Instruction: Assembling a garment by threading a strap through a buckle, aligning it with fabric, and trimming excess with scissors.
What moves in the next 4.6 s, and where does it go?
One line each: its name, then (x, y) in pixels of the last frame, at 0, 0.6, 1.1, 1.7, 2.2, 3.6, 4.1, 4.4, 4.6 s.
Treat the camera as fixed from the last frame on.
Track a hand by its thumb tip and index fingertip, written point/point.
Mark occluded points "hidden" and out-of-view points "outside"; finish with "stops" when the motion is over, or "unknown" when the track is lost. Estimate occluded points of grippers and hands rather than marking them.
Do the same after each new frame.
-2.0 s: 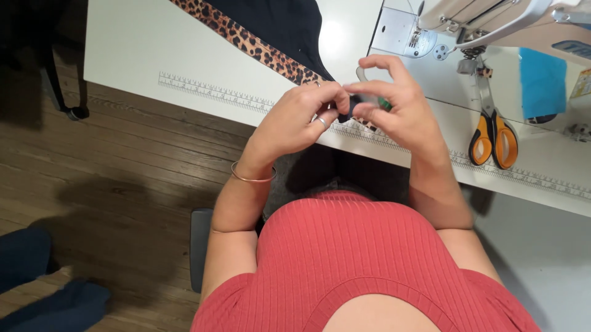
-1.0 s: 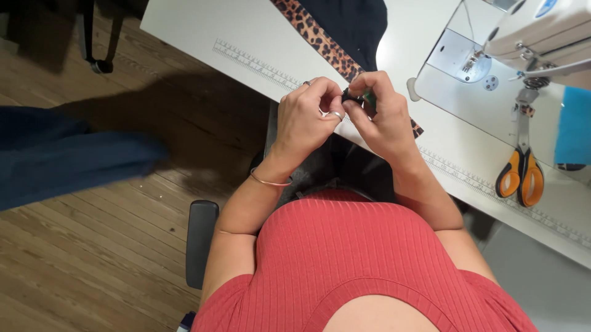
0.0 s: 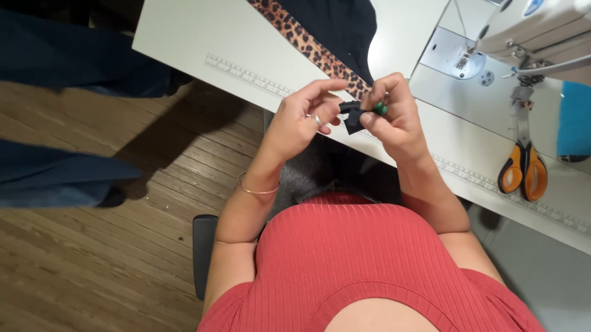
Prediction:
green seam ripper: (379, 109) (395, 109) (407, 125) (557, 141) (455, 133) (431, 124) hidden hidden hidden
small black hook clasp tab: (347, 107) (371, 103) (386, 123) (396, 83) (420, 110) (401, 104) (399, 107) (404, 109) (405, 110)
black fabric scrap: (355, 122) (382, 108) (396, 126) (545, 127) stops
left hand: (341, 104)/(345, 86) (368, 102)/(372, 100) (391, 107)/(390, 116) (393, 77)/(398, 81) (420, 99)/(422, 96) (398, 94)/(397, 100) (397, 107)/(394, 112) (401, 110)/(399, 116) (403, 110)/(400, 116)
right hand: (360, 115)/(376, 99) (369, 108)/(372, 109) (387, 129)/(391, 135) (528, 135)/(571, 115) (431, 108)/(430, 102) (407, 111)/(402, 120) (439, 111)/(432, 114) (420, 106)/(428, 119) (420, 106)/(430, 121)

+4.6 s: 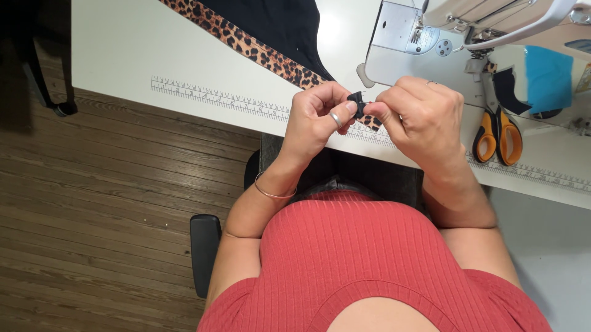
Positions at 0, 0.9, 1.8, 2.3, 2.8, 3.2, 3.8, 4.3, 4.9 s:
green seam ripper: hidden hidden (397, 149) (422, 133) (385, 142) (461, 121) (410, 132) (411, 149) (454, 118)
small black hook clasp tab: (356, 105) (357, 107) (372, 118) (369, 116) (363, 127) (355, 118) (371, 123) (372, 128) (336, 104)
left hand: (355, 105)/(355, 111) (355, 106)/(359, 108) (363, 126)/(364, 125) (350, 116)/(363, 126) (354, 123)/(360, 128) (335, 119)/(343, 129) (353, 128)/(364, 140) (365, 131)/(368, 121) (331, 100)/(329, 103)
right hand: (368, 101)/(384, 111) (366, 107)/(394, 116) (384, 106)/(383, 123) (391, 101)/(385, 106) (373, 120)/(370, 127) (455, 110)/(446, 121) (364, 133)/(369, 118) (371, 122)/(376, 121) (463, 93)/(502, 82)

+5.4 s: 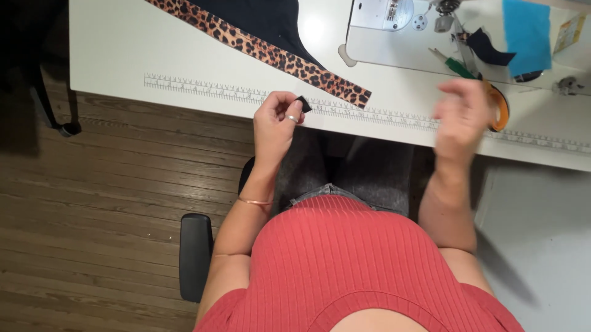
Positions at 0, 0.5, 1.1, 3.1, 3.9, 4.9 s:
black bralette with leopard band: (249, 28) (249, 28) (249, 28) (179, 37) (256, 35) (288, 48)
small black hook clasp tab: (303, 104) (351, 99) (360, 103) hidden hidden hidden
left hand: (298, 103)/(297, 102) (347, 107)/(343, 109) (357, 105)/(360, 102) outside outside (137, 67)/(130, 44)
right hand: (452, 102)/(439, 90) (356, 102)/(364, 88) (362, 108)/(365, 109) (330, 70)/(337, 45) (413, 80)/(423, 66) (243, 31)/(215, 32)

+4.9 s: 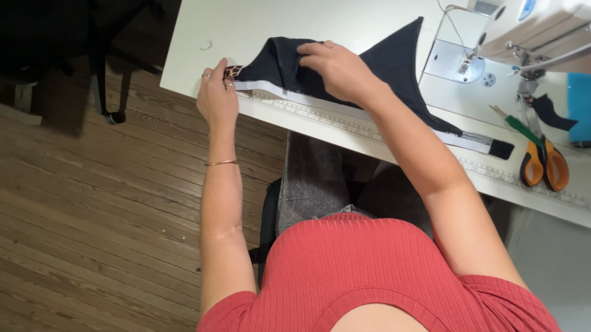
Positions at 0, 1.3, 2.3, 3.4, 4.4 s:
left hand: (224, 79)/(222, 59) (323, 94)/(326, 76) (319, 90)/(316, 94) (339, 94)/(345, 68) (327, 75)/(344, 66)
right hand: (330, 64)/(304, 61) (475, 149)/(487, 143) (409, 110)/(408, 112) (377, 93)/(381, 93) (394, 88)/(387, 89)

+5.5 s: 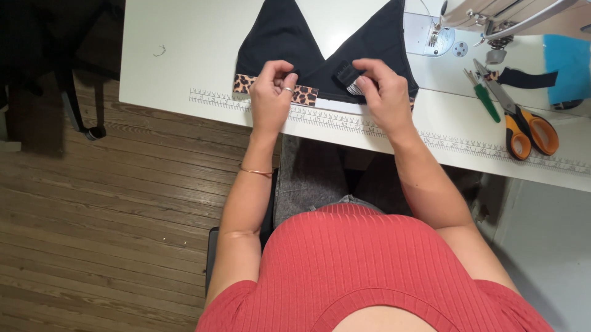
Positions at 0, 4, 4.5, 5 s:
left hand: (293, 77)/(292, 70) (315, 93)/(316, 88) (306, 84)/(304, 88) (295, 79)/(294, 83)

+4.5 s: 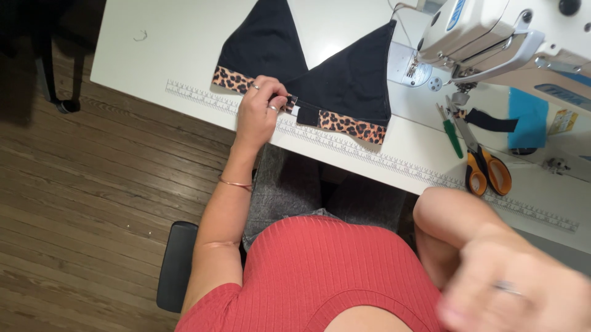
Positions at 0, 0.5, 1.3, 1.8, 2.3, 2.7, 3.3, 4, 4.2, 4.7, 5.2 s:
black bralette with leopard band: (309, 83) (309, 83) (310, 85) (311, 83) (309, 83) (310, 82) (312, 94) (318, 95) (314, 101) stops
left hand: (286, 94)/(284, 97) (276, 87)/(275, 91) (268, 88)/(279, 77) (289, 100)/(301, 105) (281, 98)/(287, 89) (291, 104)/(295, 93) (299, 106)/(291, 104) (307, 89)/(305, 70) (313, 90)/(309, 77) (313, 95)/(312, 79) (310, 85)/(306, 73)

